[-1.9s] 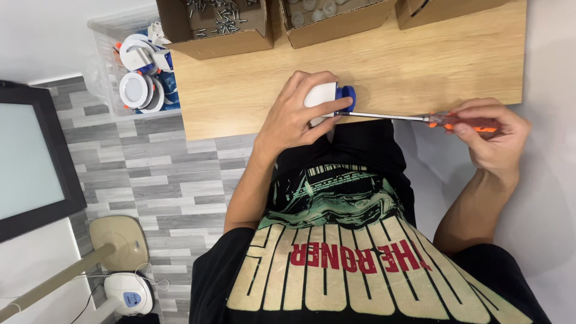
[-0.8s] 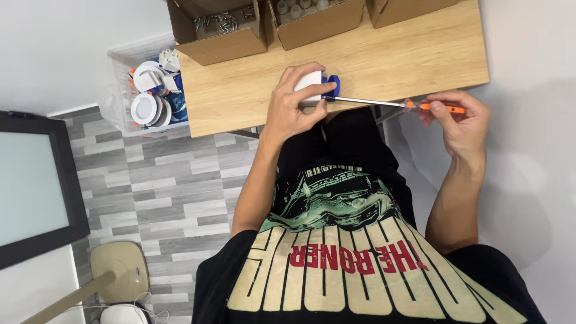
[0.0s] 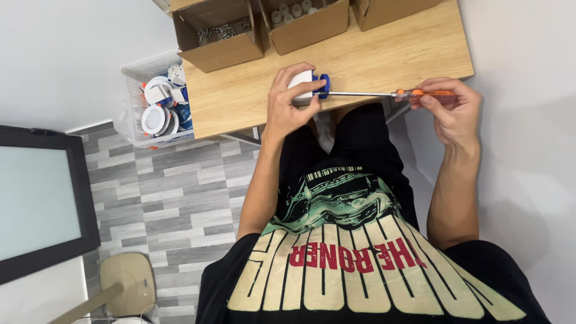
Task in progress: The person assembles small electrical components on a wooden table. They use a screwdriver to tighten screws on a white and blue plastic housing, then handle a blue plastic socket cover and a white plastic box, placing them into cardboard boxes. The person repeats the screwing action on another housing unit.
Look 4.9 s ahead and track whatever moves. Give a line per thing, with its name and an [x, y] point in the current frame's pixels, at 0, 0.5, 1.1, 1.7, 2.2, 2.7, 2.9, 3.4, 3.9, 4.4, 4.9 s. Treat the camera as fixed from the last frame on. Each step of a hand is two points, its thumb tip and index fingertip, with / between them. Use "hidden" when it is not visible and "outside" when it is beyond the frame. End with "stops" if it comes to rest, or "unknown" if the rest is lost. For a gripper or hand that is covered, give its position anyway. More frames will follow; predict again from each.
orange-handled screwdriver: [391, 95] [396, 89] [396, 77] [398, 61] [397, 69] [389, 70] [387, 70] [390, 83] [387, 86] [386, 91] [381, 73]
blue socket with flip cover and black back: [322, 86] [318, 81] [312, 67] stops
white plastic housing box: [301, 87] [302, 80] [295, 63] [295, 63] [297, 74] [296, 72] [297, 76] [294, 69] stops
small silver screw: [315, 94] [318, 87] [232, 24] hidden hidden hidden hidden hidden hidden hidden hidden
small silver screw: hidden hidden hidden hidden hidden hidden [314, 88] [321, 107] [321, 106] [320, 108] [316, 96]
left hand: [317, 100]/[327, 88] [320, 91]/[321, 89] [234, 32]/[230, 28] [285, 63]/[281, 55] [322, 95]/[307, 68] [320, 92]/[307, 68] [318, 93]/[313, 73] [312, 87]/[312, 76] [313, 92]/[316, 77] stops
right hand: [423, 101]/[427, 97] [430, 97]/[434, 90] [435, 73]/[438, 69] [429, 47]/[437, 43] [437, 41]/[441, 38] [420, 43]/[423, 39] [416, 42]/[419, 39] [423, 62]/[424, 60] [411, 77]/[412, 68] [413, 70]/[406, 76] [396, 67]/[399, 53]

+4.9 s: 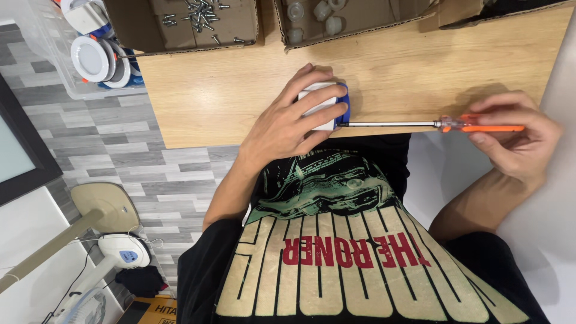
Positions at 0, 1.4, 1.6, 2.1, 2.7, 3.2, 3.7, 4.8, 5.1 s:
right hand: [459, 127]/[471, 107] [469, 132]/[475, 110] [476, 121]/[469, 111] [485, 132]/[472, 105] [457, 136]/[474, 107] [466, 136]/[485, 121] [474, 127]/[475, 114] [472, 134]/[466, 123] [455, 145]/[471, 138]

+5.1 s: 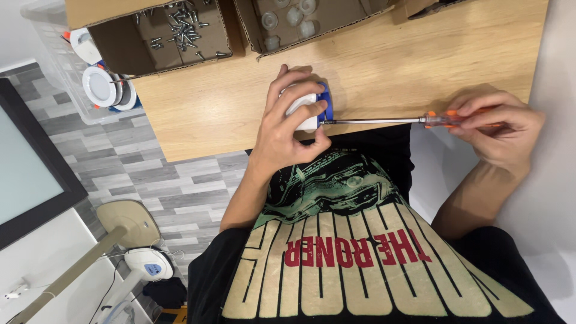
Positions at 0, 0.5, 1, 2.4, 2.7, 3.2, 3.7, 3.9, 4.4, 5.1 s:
orange-handled screwdriver: [419, 121] [426, 120] [439, 102] [419, 65] [417, 65] [417, 65] [417, 65] [417, 65] [399, 65] outside
blue socket with flip cover and black back: [324, 103] [325, 103] [331, 106] [341, 108] [358, 121] [394, 128] hidden hidden hidden hidden
white plastic housing box: [301, 106] [307, 108] [305, 110] [316, 98] [324, 108] stops
black rubber gasket: hidden hidden hidden hidden hidden [379, 115] outside hidden hidden hidden
small silver screw: [321, 122] [328, 122] [276, 95] hidden hidden hidden hidden hidden hidden hidden
left hand: [326, 128]/[325, 114] [339, 129]/[332, 108] [288, 88]/[282, 115] [340, 135]/[354, 97] [357, 147]/[368, 107] [382, 160]/[395, 115] unknown
right hand: [445, 133]/[459, 124] [455, 131]/[473, 136] [471, 119]/[492, 120] [402, 100]/[411, 91] [368, 102]/[365, 86] [382, 96]/[381, 93] outside [496, 35]/[496, 27] [406, 78]/[406, 65] outside

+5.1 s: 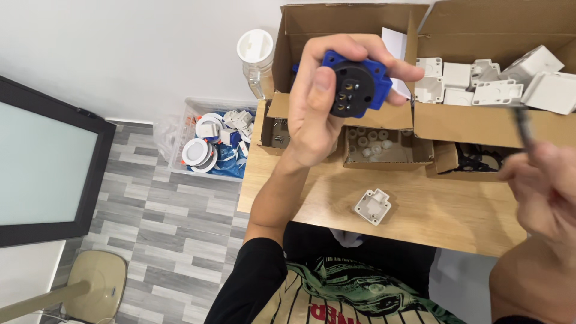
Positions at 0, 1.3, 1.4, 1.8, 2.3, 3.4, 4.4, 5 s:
orange-handled screwdriver: [531, 148] [401, 121] [400, 119] [386, 119] [397, 116] [396, 104] [415, 110] outside
blue socket with flip cover and black back: [355, 85] [347, 69] [345, 67] [332, 64] [343, 69] [349, 54] [336, 46] [289, 86]
left hand: [329, 78]/[363, 63] [353, 57]/[368, 57] [356, 54]/[368, 55] [334, 46]/[348, 47] [349, 54]/[362, 55] [348, 34]/[354, 33] [323, 29]/[325, 24] [269, 79]/[291, 91]
right hand: [530, 166]/[547, 137] [420, 140]/[403, 116] [420, 141]/[403, 113] [427, 130]/[392, 121] [433, 122]/[397, 121] [435, 112]/[396, 104] [425, 124]/[420, 103] outside/[552, 323]

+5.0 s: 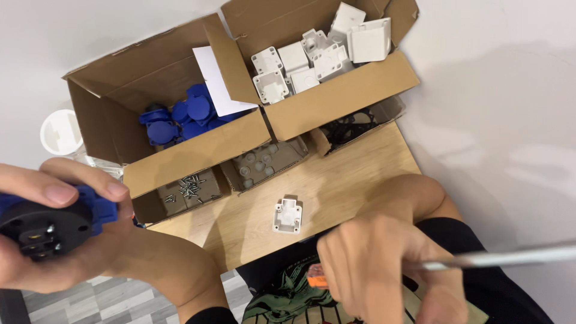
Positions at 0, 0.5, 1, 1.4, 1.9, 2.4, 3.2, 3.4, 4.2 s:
orange-handled screwdriver: [441, 265] [448, 284] [429, 202] [335, 95] [321, 119] [305, 129] [328, 124] [362, 111] [341, 85]
blue socket with flip cover and black back: [49, 223] [69, 215] [99, 165] [179, 95] [217, 100] [221, 96] [228, 115] [236, 120] [236, 121]
left hand: outside/[68, 216] [3, 265]/[70, 190] [107, 205]/[35, 149] [159, 130]/[158, 55] [228, 137]/[212, 58] [190, 99]/[228, 60] [188, 110]/[246, 93] [187, 116]/[250, 109] [179, 117]/[245, 118]
right hand: outside [485, 310]/[436, 317] [381, 254]/[400, 275] [279, 80]/[277, 66] [262, 105]/[258, 77] [247, 136]/[250, 81] [291, 129]/[265, 85] [303, 96]/[281, 87] [302, 74]/[304, 103]

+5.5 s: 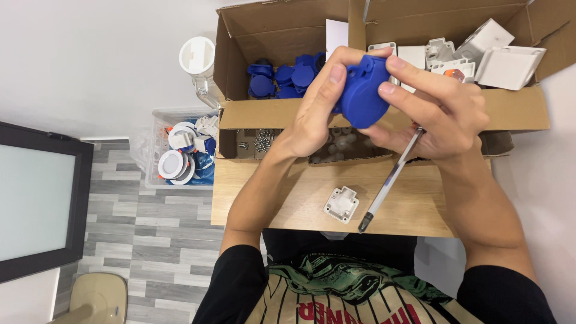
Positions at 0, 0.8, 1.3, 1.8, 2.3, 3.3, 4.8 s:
orange-handled screwdriver: [419, 133] [435, 128] [443, 91] [436, 93] [444, 86] [440, 102] [347, 191]
blue socket with flip cover and black back: [364, 92] [361, 68] [361, 69] [365, 69] [365, 66] [343, 64] hidden
left hand: [341, 75]/[382, 69] [365, 89]/[376, 42] [379, 91]/[365, 49] [354, 77]/[359, 36] [366, 98]/[362, 48] [353, 91]/[348, 53] [276, 43]/[267, 25]
right hand: [367, 130]/[388, 92] [383, 98]/[392, 85] [384, 81]/[394, 48] [387, 73]/[395, 58] [395, 72]/[398, 40] [378, 78]/[393, 69] [356, 227]/[340, 199]

